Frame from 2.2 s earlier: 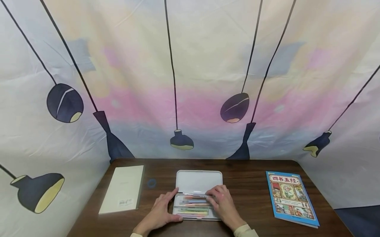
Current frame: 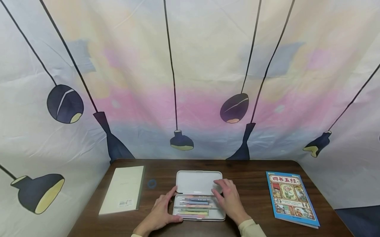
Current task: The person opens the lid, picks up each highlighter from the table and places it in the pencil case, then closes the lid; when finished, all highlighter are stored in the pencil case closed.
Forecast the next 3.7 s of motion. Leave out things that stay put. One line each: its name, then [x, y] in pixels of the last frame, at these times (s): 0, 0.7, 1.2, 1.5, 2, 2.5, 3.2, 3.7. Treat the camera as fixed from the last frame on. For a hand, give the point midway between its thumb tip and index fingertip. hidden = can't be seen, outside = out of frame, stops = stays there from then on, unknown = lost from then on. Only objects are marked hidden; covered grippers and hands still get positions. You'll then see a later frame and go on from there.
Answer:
white hinged pencil case: [200, 195] [199, 194] [199, 196] [199, 200] [199, 204] stops
right hand: [208, 188] [212, 176] [215, 179] [216, 189] [214, 206] stops

